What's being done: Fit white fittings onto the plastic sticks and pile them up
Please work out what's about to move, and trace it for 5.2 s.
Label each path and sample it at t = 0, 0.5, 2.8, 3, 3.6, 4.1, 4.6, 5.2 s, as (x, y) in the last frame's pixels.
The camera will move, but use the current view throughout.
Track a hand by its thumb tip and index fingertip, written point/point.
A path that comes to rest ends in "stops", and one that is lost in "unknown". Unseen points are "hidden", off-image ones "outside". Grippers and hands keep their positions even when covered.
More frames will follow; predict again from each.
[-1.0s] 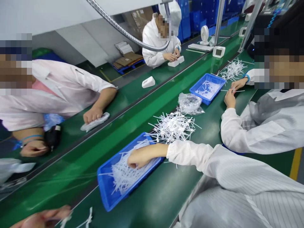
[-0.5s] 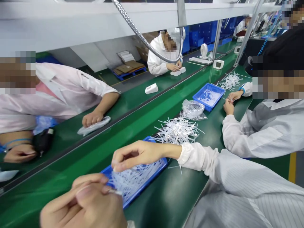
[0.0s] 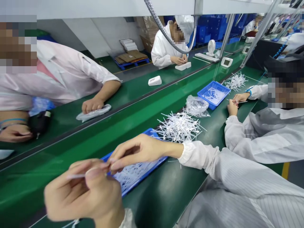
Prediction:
white fitting with short tubes: hidden (109, 149) hidden hidden hidden (151, 127) hidden hidden
translucent plastic stick: (109, 168) (131, 127) (140, 134) (138, 132) (139, 132) (157, 109) hidden hidden
right hand: (111, 173)/(112, 166) (122, 117)/(128, 125) (134, 128)/(124, 143) (134, 130)/(123, 144) (114, 143)/(133, 144) (146, 126)/(143, 114) (155, 133)/(146, 124) (140, 160)/(143, 161)

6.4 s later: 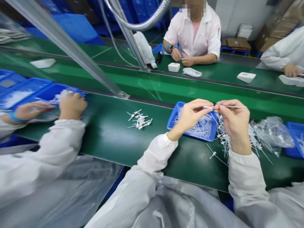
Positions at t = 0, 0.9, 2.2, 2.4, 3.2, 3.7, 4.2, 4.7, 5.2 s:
white fitting with short tubes: (212, 108) (213, 110) (228, 116) hidden hidden hidden hidden hidden hidden
translucent plastic stick: (230, 106) (232, 108) (241, 106) hidden hidden hidden hidden hidden hidden
left hand: (213, 109)/(213, 107) (213, 111)/(213, 110) (189, 97)/(193, 100) (155, 111)/(153, 111) unknown
right hand: (219, 106)/(223, 105) (215, 108)/(222, 109) (231, 114)/(230, 105) (238, 119)/(241, 112) (199, 120)/(197, 120) (227, 107)/(227, 108) (220, 107)/(225, 110) (219, 108)/(224, 111) (220, 110)/(225, 113)

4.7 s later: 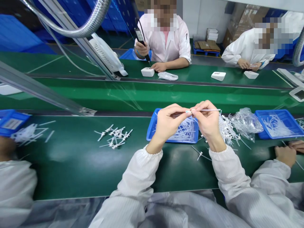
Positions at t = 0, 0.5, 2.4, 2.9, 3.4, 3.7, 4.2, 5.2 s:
white fitting with short tubes: hidden hidden hidden (139, 110) (189, 113) (190, 114) (189, 113) (186, 109)
translucent plastic stick: hidden hidden hidden (177, 121) (197, 110) (196, 112) (195, 110) (194, 109)
right hand: (191, 110)/(197, 111) (192, 111)/(199, 114) (179, 130)/(177, 131) (176, 121)/(174, 121) (192, 109)/(192, 109) (189, 112)/(191, 111) (191, 109)/(194, 108) (189, 109)/(194, 105)

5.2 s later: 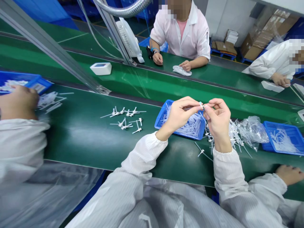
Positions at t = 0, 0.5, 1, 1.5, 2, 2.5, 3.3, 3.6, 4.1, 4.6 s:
white fitting with short tubes: hidden hidden hidden hidden hidden hidden (158, 109) (184, 101) (197, 112) (197, 110)
translucent plastic stick: hidden hidden hidden hidden hidden hidden hidden (199, 115) (218, 107) (213, 107)
left hand: (203, 108)/(202, 107) (204, 109)/(203, 109) (203, 107)/(201, 107) (203, 108)/(201, 108) (204, 109)/(201, 109) (152, 107)/(152, 114) (158, 107)/(162, 104) (190, 105)/(187, 98) (201, 117)/(200, 112) (199, 111)/(197, 109)
right hand: (204, 105)/(209, 103) (203, 106)/(209, 107) (202, 107)/(208, 109) (201, 108)/(210, 113) (200, 110)/(211, 114) (238, 114)/(241, 110) (189, 126)/(185, 126) (195, 116)/(193, 115) (203, 109)/(209, 108) (199, 107)/(206, 108)

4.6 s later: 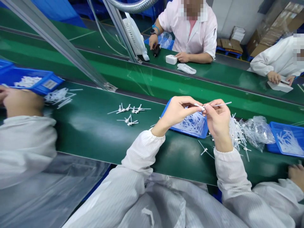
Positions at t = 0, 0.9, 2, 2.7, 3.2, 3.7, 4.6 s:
white fitting with short tubes: (202, 108) (198, 109) (203, 108) (203, 109) (227, 109) hidden hidden
translucent plastic stick: (219, 105) (214, 107) (221, 110) (220, 111) (246, 105) hidden hidden
white fitting with short tubes: hidden hidden hidden hidden hidden (130, 121) (166, 86)
left hand: (205, 109)/(203, 107) (201, 111)/(199, 109) (205, 111)/(203, 108) (205, 111)/(202, 109) (187, 114)/(187, 119) (134, 124)/(132, 122) (169, 82)/(169, 93)
right hand: (204, 105)/(211, 106) (199, 107)/(205, 109) (206, 107)/(213, 110) (204, 109)/(211, 113) (228, 108)/(237, 98) (233, 106)/(235, 99) (197, 121)/(189, 115)

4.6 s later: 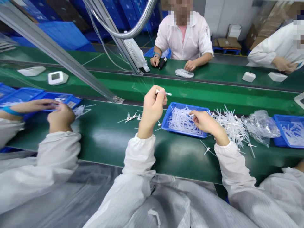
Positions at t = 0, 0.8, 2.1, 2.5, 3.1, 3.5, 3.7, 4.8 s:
white fitting with short tubes: (161, 92) (197, 106) (196, 106) (196, 105) hidden hidden hidden hidden
translucent plastic stick: (192, 115) (212, 103) (211, 103) (210, 103) hidden hidden hidden hidden
white fitting with short tubes: hidden (156, 123) (156, 123) (156, 123) (156, 123) (151, 116) (161, 104) (188, 106)
left hand: (163, 89)/(165, 99) (200, 109)/(196, 106) (199, 108)/(197, 108) (199, 107)/(196, 107) (157, 119)/(158, 118) (156, 116)/(156, 115) (164, 106)/(161, 106) (195, 108)/(195, 105)
right hand: (197, 121)/(189, 116) (202, 104)/(205, 102) (197, 105)/(204, 105) (197, 103)/(202, 103) unknown

